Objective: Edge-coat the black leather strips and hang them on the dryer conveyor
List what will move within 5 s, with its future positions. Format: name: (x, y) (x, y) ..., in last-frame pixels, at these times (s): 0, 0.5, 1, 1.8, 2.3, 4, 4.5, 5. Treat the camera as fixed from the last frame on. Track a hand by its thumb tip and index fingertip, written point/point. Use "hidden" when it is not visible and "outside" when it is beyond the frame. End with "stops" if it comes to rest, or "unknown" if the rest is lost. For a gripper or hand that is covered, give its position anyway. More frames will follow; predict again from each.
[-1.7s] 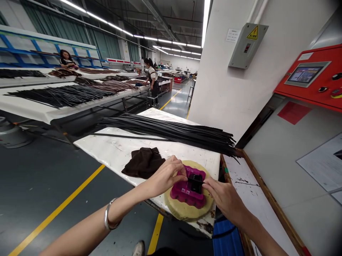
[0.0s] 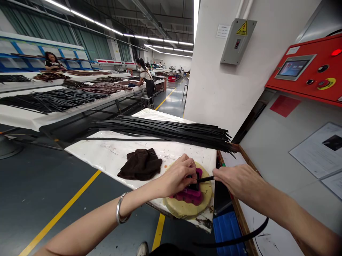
black leather strip: (259, 230) (258, 224) (205, 178) (193, 181) (206, 185) hidden (268, 194) hidden
left hand: (198, 182)/(196, 183) (204, 177)/(200, 178) (179, 173)/(183, 169) (158, 185)/(163, 177) (159, 187)/(165, 179) unknown
right hand: (223, 176)/(222, 184) (218, 169)/(227, 178) (210, 178)/(211, 188) (201, 183)/(200, 189) (214, 186)/(211, 192) unknown

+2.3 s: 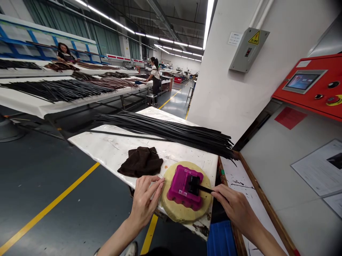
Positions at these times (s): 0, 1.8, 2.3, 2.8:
black leather strip: (207, 190) hidden (269, 206) hidden

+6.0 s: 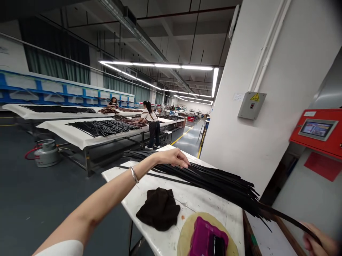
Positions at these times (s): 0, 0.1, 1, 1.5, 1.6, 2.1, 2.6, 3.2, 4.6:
black leather strip: (262, 206) (262, 209) (237, 247) outside outside outside outside outside outside
left hand: (191, 168)/(192, 168) (210, 180)/(210, 177) (218, 234)/(213, 230) (210, 234)/(205, 236) (210, 234)/(204, 236) (211, 233)/(206, 236) (223, 244)/(221, 250) (232, 251)/(233, 253) (175, 205)/(177, 209)

